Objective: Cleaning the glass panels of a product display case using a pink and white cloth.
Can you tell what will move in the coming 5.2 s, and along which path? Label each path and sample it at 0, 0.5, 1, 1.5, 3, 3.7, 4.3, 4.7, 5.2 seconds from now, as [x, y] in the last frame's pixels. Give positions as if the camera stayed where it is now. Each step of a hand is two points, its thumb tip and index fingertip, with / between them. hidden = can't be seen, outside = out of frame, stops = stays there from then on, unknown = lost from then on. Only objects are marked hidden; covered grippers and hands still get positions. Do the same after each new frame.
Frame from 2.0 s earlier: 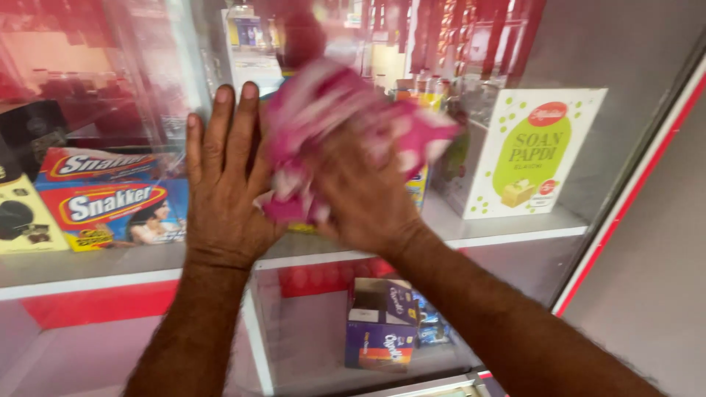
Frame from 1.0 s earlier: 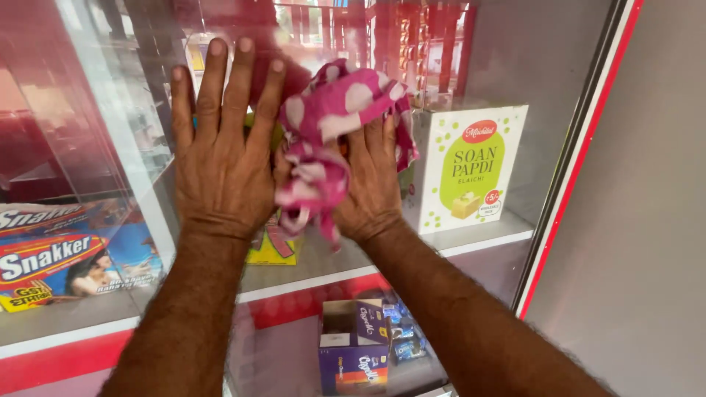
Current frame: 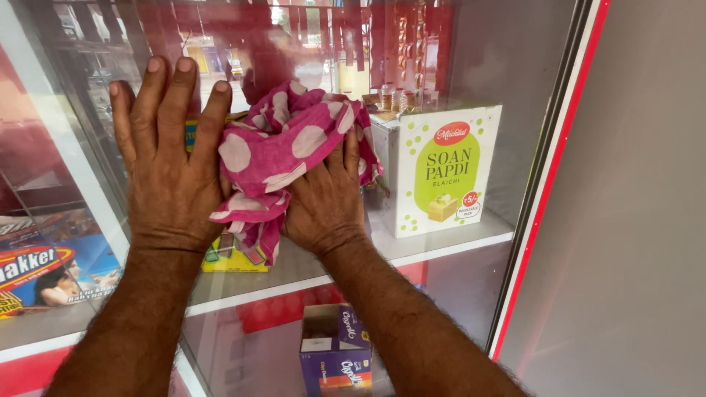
pink and white polka-dot cloth: [289, 154] [280, 166] [274, 151] [270, 188] [282, 184] [262, 185] [318, 136] [339, 186] [373, 169]
left hand: [230, 139]/[223, 88] [199, 138]/[203, 103] [192, 141]/[181, 131] [205, 130]/[191, 138] [240, 171]/[234, 147] [222, 156]/[219, 116] [240, 141]/[245, 83] [345, 175]/[339, 71] [354, 178]/[365, 72]
right hand: [254, 194]/[270, 134] [259, 193]/[280, 143] [271, 171]/[282, 127] [249, 222]/[246, 158] [280, 188]/[267, 149] [203, 197]/[241, 123] [279, 140]/[318, 51] [312, 191]/[324, 136] [336, 164]/[378, 94]

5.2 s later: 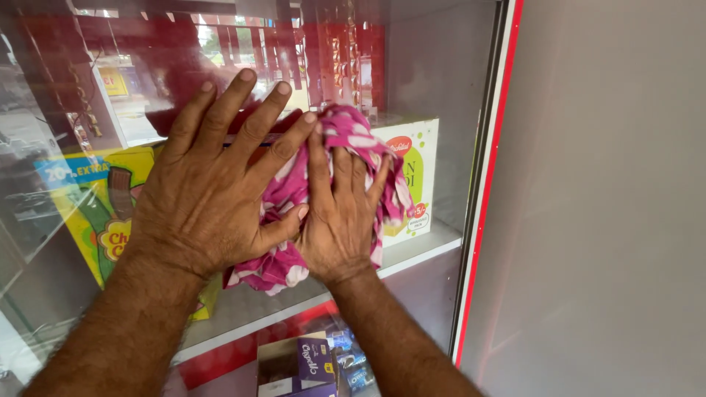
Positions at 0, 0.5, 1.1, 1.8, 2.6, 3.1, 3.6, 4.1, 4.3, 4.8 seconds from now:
pink and white polka-dot cloth: [322, 198] [352, 285] [371, 213] [372, 221] [383, 227] [383, 232] [392, 249] [414, 227] [415, 226] [421, 261]
left hand: [304, 210]/[306, 112] [348, 253]/[347, 177] [361, 184]/[366, 117] [362, 198]/[369, 118] [366, 193]/[370, 135] [370, 207]/[376, 145] [377, 246]/[387, 189] [374, 226]/[394, 190] [388, 206]/[401, 180] [400, 253]/[413, 217]
right hand: [285, 197]/[319, 129] [356, 274]/[384, 232] [351, 190]/[389, 151] [356, 198]/[399, 162] [354, 201]/[406, 169] [350, 212]/[406, 178] [369, 238]/[398, 202] [394, 213]/[406, 187] [375, 220]/[406, 183] [353, 255]/[406, 224]

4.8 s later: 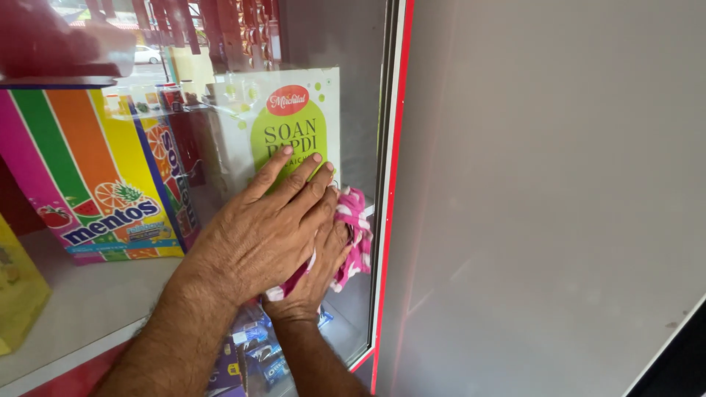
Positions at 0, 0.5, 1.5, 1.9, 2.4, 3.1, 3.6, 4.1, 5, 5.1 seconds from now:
pink and white polka-dot cloth: [340, 243] [334, 274] [346, 282] [368, 314] [339, 276] [364, 349] [327, 298] [329, 339] [312, 329] [299, 287]
left hand: [311, 236]/[326, 191] [312, 263]/[333, 201] [308, 264]/[331, 201] [319, 257]/[340, 197] [314, 259]/[338, 204] [324, 267]/[348, 205] [298, 275]/[324, 231] [283, 328]/[303, 262] [280, 317]/[299, 258] [260, 307]/[279, 246]
right hand: [256, 242]/[321, 200] [304, 278]/[358, 259] [312, 283]/[373, 267] [353, 315]/[371, 304] [297, 278]/[342, 250] [345, 343]/[367, 341] [268, 293]/[326, 271] [304, 329]/[325, 313] [260, 312]/[305, 310] [221, 307]/[294, 279]

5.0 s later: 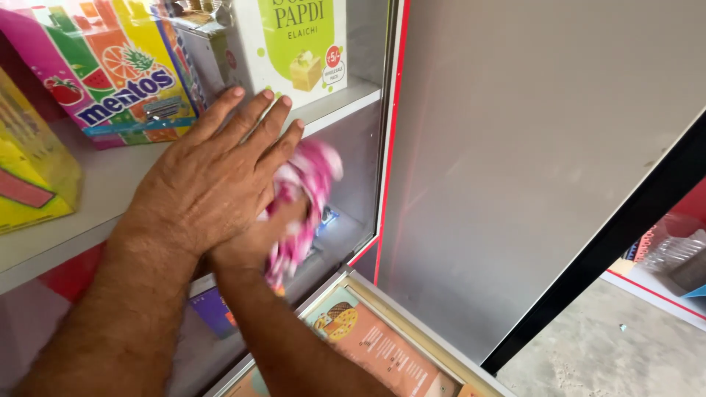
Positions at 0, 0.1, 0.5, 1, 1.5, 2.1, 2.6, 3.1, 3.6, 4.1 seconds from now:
pink and white polka-dot cloth: [301, 204] [283, 155] [294, 230] [313, 261] [213, 142] [134, 151] [95, 140] [92, 128] [75, 129] [110, 151]
left hand: [267, 173]/[279, 115] [247, 161]/[257, 99] [234, 191]/[237, 121] [232, 189]/[237, 121] [138, 157]/[123, 97] [34, 151]/[31, 123] [9, 186]/[1, 141] [39, 186]/[34, 158] [70, 196]/[11, 141] [59, 198]/[9, 129]
right hand: [251, 188]/[294, 189] [211, 170]/[278, 150] [246, 221]/[307, 227] [286, 247]/[306, 264] [136, 172]/[189, 133] [68, 245]/[61, 161] [100, 193]/[65, 153] [97, 219]/[65, 155] [114, 191]/[9, 127] [138, 201]/[70, 146]

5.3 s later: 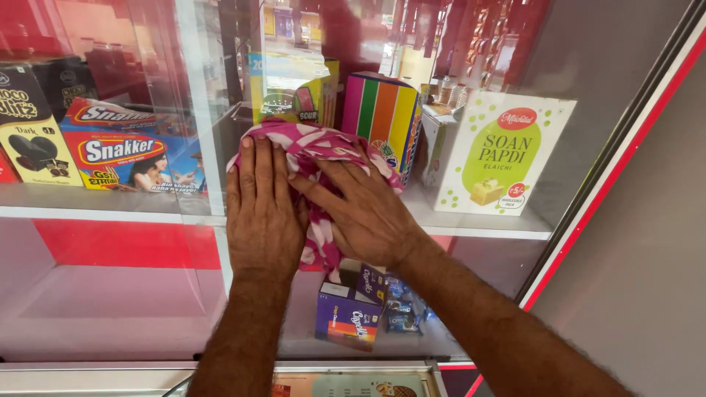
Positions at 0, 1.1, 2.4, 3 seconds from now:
pink and white polka-dot cloth: [314, 182] [299, 173] [247, 168] [247, 193]
left hand: [300, 193]/[273, 144] [275, 175]/[239, 127] [247, 197]/[220, 167] [254, 196]/[245, 174]
right hand: [329, 211]/[295, 168] [269, 240]/[271, 173] [237, 215]/[227, 174] [235, 248]/[226, 214]

